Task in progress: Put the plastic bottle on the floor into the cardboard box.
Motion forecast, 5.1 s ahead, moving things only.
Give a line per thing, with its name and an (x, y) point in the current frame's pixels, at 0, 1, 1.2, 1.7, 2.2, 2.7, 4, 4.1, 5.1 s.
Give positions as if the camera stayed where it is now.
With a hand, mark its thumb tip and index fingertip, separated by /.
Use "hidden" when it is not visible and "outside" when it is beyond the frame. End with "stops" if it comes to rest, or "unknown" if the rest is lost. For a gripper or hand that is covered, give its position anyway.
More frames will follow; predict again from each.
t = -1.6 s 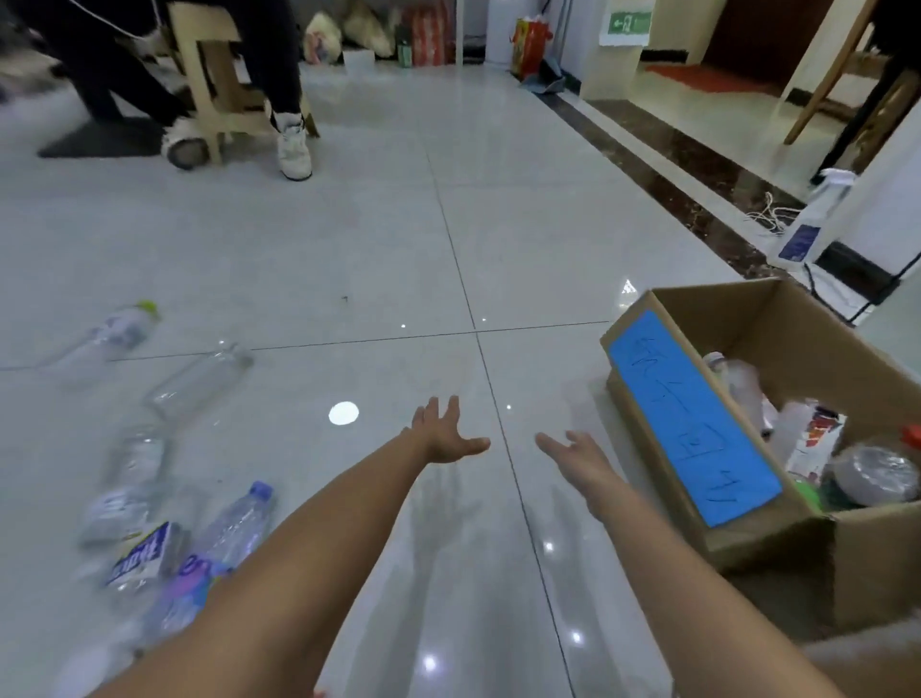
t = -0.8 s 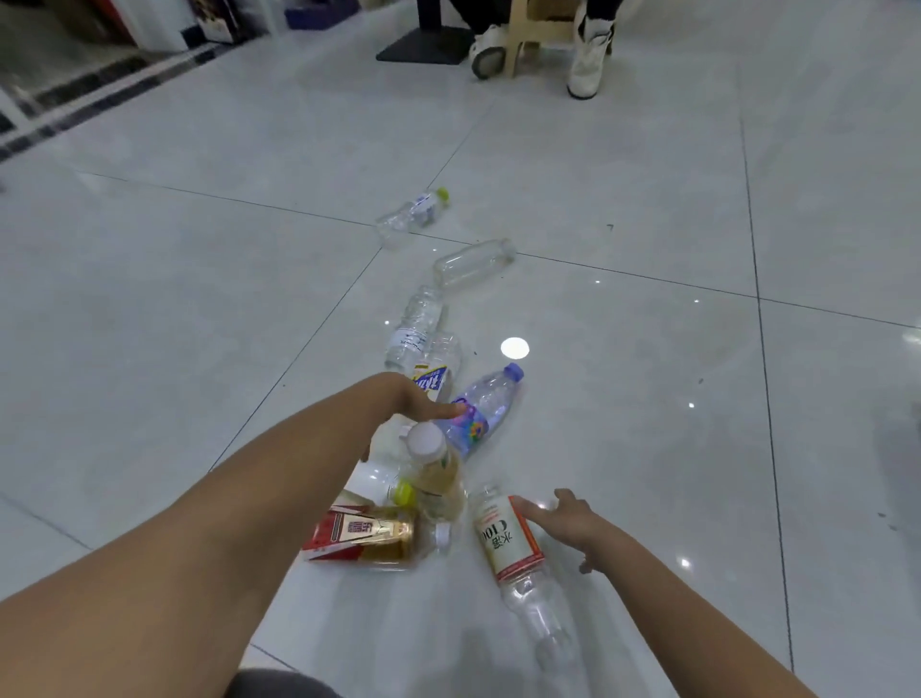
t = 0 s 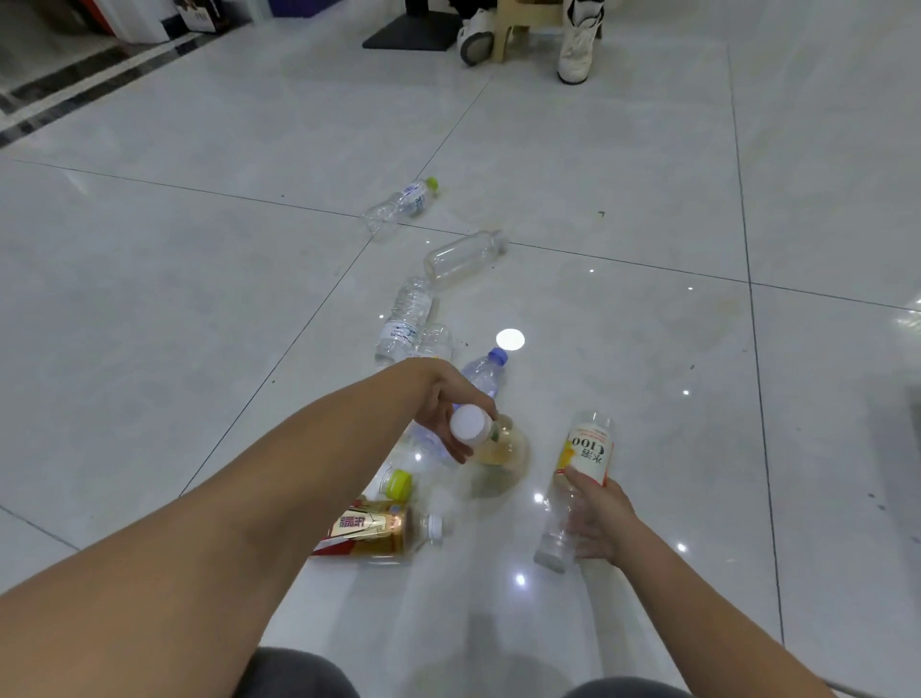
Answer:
pale yellow bottle with white cap: (494, 440) outside outside outside outside stops
C100 bottle with white and orange label: (577, 484) outside outside outside outside stops
clear bottle with blue and yellow label: (433, 345) (433, 345) (433, 345) (433, 345) (433, 345) hidden (418, 367) (418, 368) (458, 351)
bluish bottle with colorful label and blue cap: (481, 380) (481, 380) (481, 380) (481, 380) (481, 380) (481, 380) (459, 411) (462, 415) (531, 372)
left hand: (497, 425)/(480, 436) outside outside outside (803, 358)/(776, 296) (519, 320)/(486, 271) (422, 417)/(379, 367) (417, 417)/(378, 365) (464, 391)/(456, 381)
right hand: (559, 473)/(569, 483) outside outside outside outside (715, 286)/(801, 269) (507, 403)/(469, 350) (507, 403)/(475, 352) (535, 395)/(569, 403)

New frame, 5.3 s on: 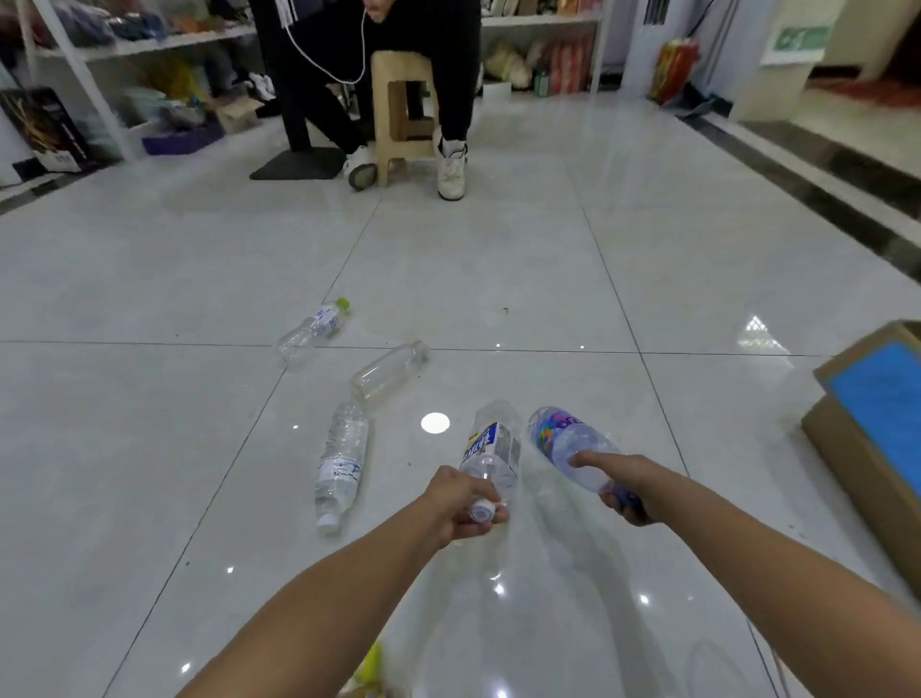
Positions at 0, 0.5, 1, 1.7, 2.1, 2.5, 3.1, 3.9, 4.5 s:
clear bottle with blue and yellow label: (491, 453) (827, 373) outside outside hidden hidden hidden hidden hidden
bluish bottle with colorful label and blue cap: (577, 448) outside outside outside stops
ribbed clear water bottle with white label: (341, 463) (341, 463) (341, 463) (341, 463) (341, 463) (341, 463) (341, 463) (318, 499) (252, 574)
wide bottle with white label and lime cap: (366, 665) (366, 665) (366, 665) (366, 665) (366, 665) (366, 665) (366, 665) (366, 665) (319, 653)
left hand: (503, 505)/(489, 483) (831, 433)/(789, 407) outside (800, 423)/(778, 354) (473, 429)/(448, 370) (318, 532)/(267, 475) (339, 519)/(291, 510) (288, 571)/(270, 568) (196, 652)/(174, 654)
right hand: (568, 467)/(598, 485) outside outside (920, 400)/outside (562, 396)/(564, 352) (402, 469)/(406, 412) (374, 493)/(378, 449) (362, 542)/(363, 487) (349, 675)/(328, 599)

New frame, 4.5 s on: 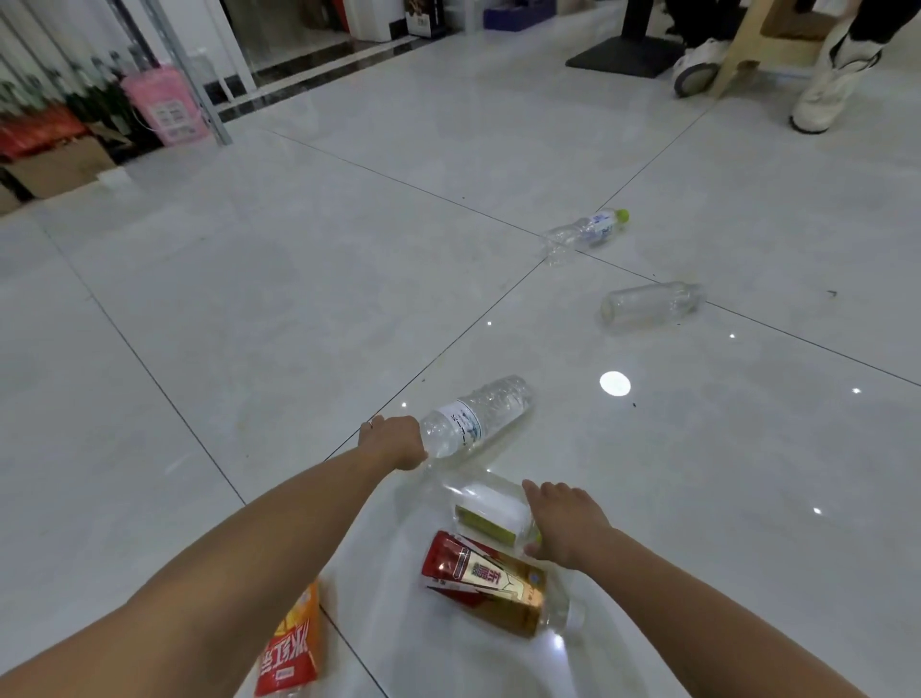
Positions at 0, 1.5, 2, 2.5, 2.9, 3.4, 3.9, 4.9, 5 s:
ribbed clear water bottle with white label: (476, 416) outside hidden hidden hidden hidden hidden hidden hidden
wide bottle with white label and lime cap: (486, 508) outside hidden hidden hidden hidden hidden hidden hidden
bottle with red and gold label: (495, 584) (495, 584) (495, 584) (495, 584) (495, 584) (495, 584) (495, 584) (476, 585) (477, 587)
left hand: (422, 446)/(407, 437) outside unknown
right hand: (520, 544)/(523, 475) outside unknown

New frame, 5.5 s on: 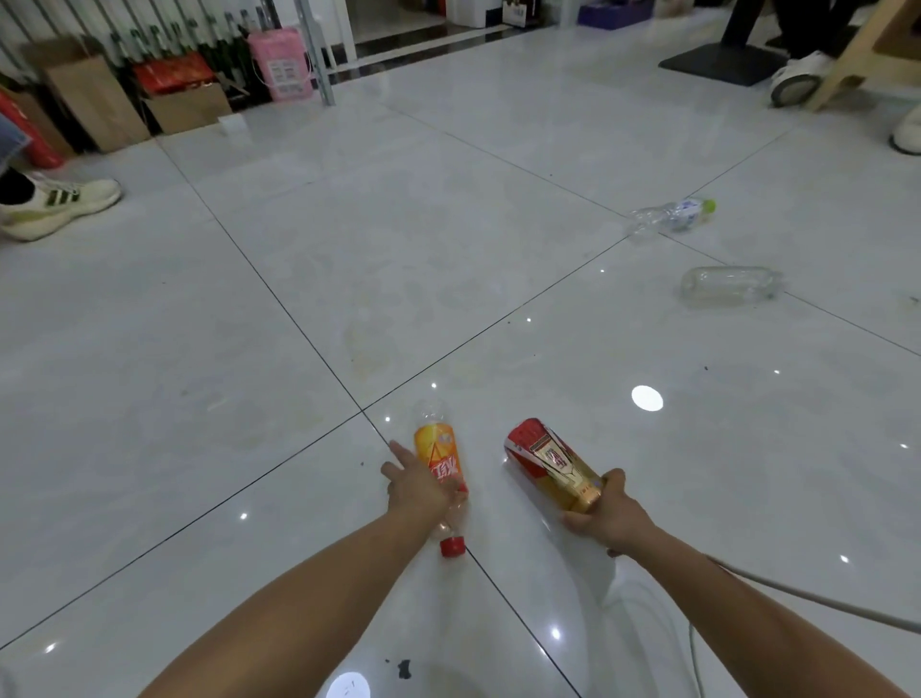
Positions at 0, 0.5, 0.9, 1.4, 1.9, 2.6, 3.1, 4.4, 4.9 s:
bottle with red and gold label: (555, 466) (621, 445) (901, 372) outside hidden hidden hidden hidden hidden
bottle with orange label and red cap: (439, 468) (493, 439) (773, 323) outside hidden hidden outside stops
left hand: (462, 481)/(388, 442) (492, 517)/(484, 507) (719, 409)/(708, 403) outside outside unknown
right hand: (557, 514)/(597, 488) (617, 514)/(633, 510) (834, 425)/(868, 432) outside unknown

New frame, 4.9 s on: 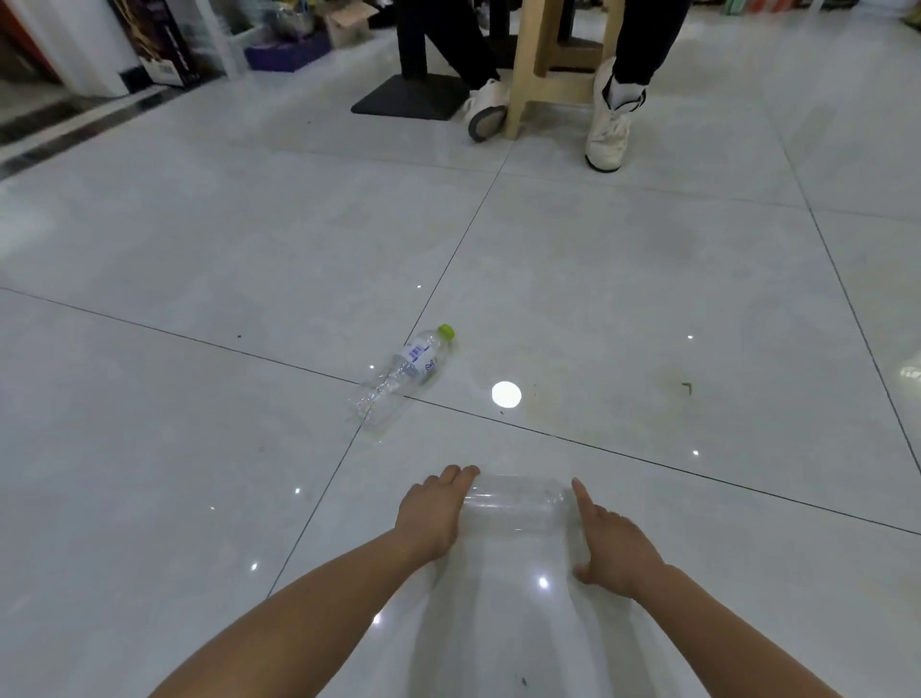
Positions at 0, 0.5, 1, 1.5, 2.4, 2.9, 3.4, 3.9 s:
clear unlabeled bottle: (518, 504) (509, 486) (570, 482) (557, 518) hidden hidden hidden hidden
slim clear bottle with green cap: (404, 371) (404, 371) (440, 430) (444, 455) hidden hidden hidden hidden
left hand: (444, 514)/(475, 465) (419, 432)/(402, 364) (367, 433)/(388, 386) (438, 531)/(414, 518) unknown
right hand: (568, 565)/(576, 475) (561, 522)/(569, 513) (593, 553)/(612, 545) (571, 604)/(585, 598) unknown

